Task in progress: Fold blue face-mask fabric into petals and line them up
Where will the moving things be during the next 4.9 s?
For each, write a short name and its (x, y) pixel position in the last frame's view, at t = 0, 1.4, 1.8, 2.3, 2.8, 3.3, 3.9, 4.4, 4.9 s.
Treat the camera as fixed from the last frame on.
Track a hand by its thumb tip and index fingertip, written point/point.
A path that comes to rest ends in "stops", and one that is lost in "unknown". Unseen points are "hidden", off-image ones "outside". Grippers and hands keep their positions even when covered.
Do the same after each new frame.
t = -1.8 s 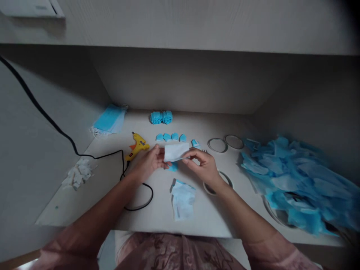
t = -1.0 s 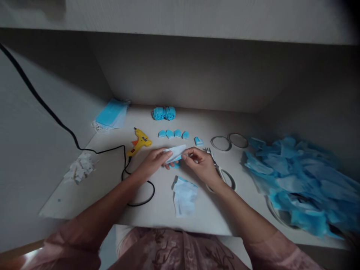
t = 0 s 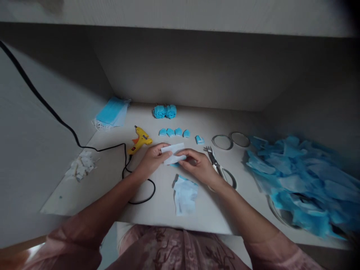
blue and white mask fabric piece: (174, 153) (173, 153) (175, 153) (174, 151) (179, 146) (178, 138) (177, 145) (178, 147) (182, 149)
left hand: (174, 153)/(173, 150) (171, 148)/(171, 156) (174, 152)/(175, 157) (174, 157)/(175, 149) (173, 148)/(173, 136) (177, 140)/(177, 142) (179, 149)/(176, 158) (181, 151)/(178, 160) (181, 152)/(178, 157)
right hand: (180, 161)/(177, 157) (181, 158)/(178, 158) (182, 157)/(179, 156) (183, 155)/(183, 143) (182, 151)/(180, 134) (191, 142)/(190, 124) (183, 158)/(180, 159) (184, 152)/(184, 151) (185, 152)/(180, 146)

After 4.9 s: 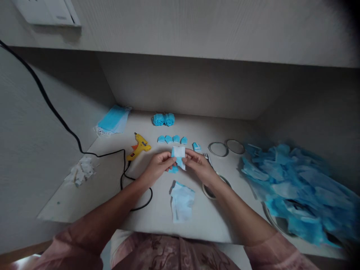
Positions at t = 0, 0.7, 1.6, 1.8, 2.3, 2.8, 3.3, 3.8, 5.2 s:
blue and white mask fabric piece: (179, 155) (180, 158) (179, 165) (178, 167) (178, 165) (177, 165) (176, 165) (179, 161) (180, 161)
right hand: (182, 159)/(177, 152) (181, 159)/(179, 154) (185, 161)/(180, 161) (184, 162)/(179, 163) (180, 158)/(182, 166) (179, 160)/(183, 167) (179, 162)/(180, 167) (183, 157)/(185, 163) (180, 162)/(182, 165)

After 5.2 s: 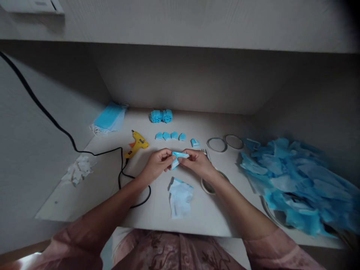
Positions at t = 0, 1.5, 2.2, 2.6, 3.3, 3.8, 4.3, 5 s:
blue and white mask fabric piece: (178, 157) (173, 153) (174, 150) (175, 151) (174, 152) (175, 155) stops
right hand: (177, 159)/(180, 162) (185, 159)/(175, 147) (177, 157)/(177, 158) (178, 155)/(178, 145) (179, 156)/(177, 157) (179, 156)/(177, 156) (179, 156)/(178, 156) (180, 156)/(176, 152)

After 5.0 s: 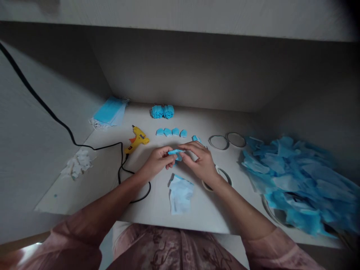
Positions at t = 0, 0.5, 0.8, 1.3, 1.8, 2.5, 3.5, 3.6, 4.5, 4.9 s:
left hand: (178, 156)/(174, 159) (179, 158)/(173, 160) (177, 155)/(174, 158) (177, 151)/(174, 156) (177, 151)/(174, 157) (174, 150)/(173, 153) (174, 149)/(173, 155) (173, 148)/(172, 154) (174, 150)/(172, 154) (175, 151)/(172, 156)
right hand: (181, 153)/(178, 148) (181, 156)/(175, 154) (182, 157)/(173, 147) (183, 156)/(173, 146) (181, 150)/(180, 156) (180, 153)/(183, 158) (182, 151)/(182, 155) (182, 151)/(183, 155) (216, 136)/(211, 133) (207, 154)/(208, 153)

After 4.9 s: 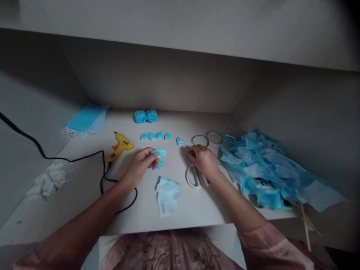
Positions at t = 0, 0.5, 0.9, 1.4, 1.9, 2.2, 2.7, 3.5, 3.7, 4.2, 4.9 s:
small white tape strip: hidden (190, 149) (193, 147) (184, 146) (172, 144) (173, 148) (168, 156) (169, 154) stops
left hand: (159, 153)/(157, 159) (160, 153)/(157, 159) (161, 155)/(159, 161) (161, 159)/(159, 164) (161, 156)/(159, 161) (161, 155)/(159, 162) (163, 158)/(160, 164) (165, 160)/(163, 165) (165, 160)/(165, 165) (167, 160)/(166, 163) (164, 159)/(160, 163)
right hand: (190, 153)/(191, 152) (193, 151)/(190, 150) (196, 146)/(194, 147) (174, 162)/(168, 160) (173, 145)/(167, 139) (176, 152)/(172, 152) (169, 155)/(166, 144) (170, 153)/(167, 145) (170, 152)/(167, 145) (169, 153)/(167, 146) (173, 154)/(170, 154)

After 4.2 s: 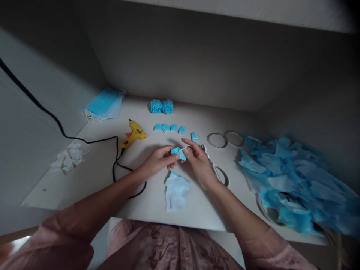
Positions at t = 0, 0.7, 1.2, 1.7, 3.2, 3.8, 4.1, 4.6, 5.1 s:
blue and white mask fabric piece: (179, 153) (175, 154) (173, 153) (172, 151) (180, 152) (176, 151) (177, 152) (177, 152) (180, 154)
left hand: (181, 156)/(178, 158) (177, 154)/(173, 158) (176, 154)/(173, 157) (175, 152)/(173, 155) (178, 155)/(173, 158) stops
right hand: (184, 149)/(182, 140) (188, 150)/(185, 150) (183, 157)/(175, 155) (184, 158)/(174, 153) (184, 151)/(182, 140) (215, 136)/(213, 127) (217, 150)/(211, 146) (206, 148)/(203, 148) (208, 146)/(204, 147)

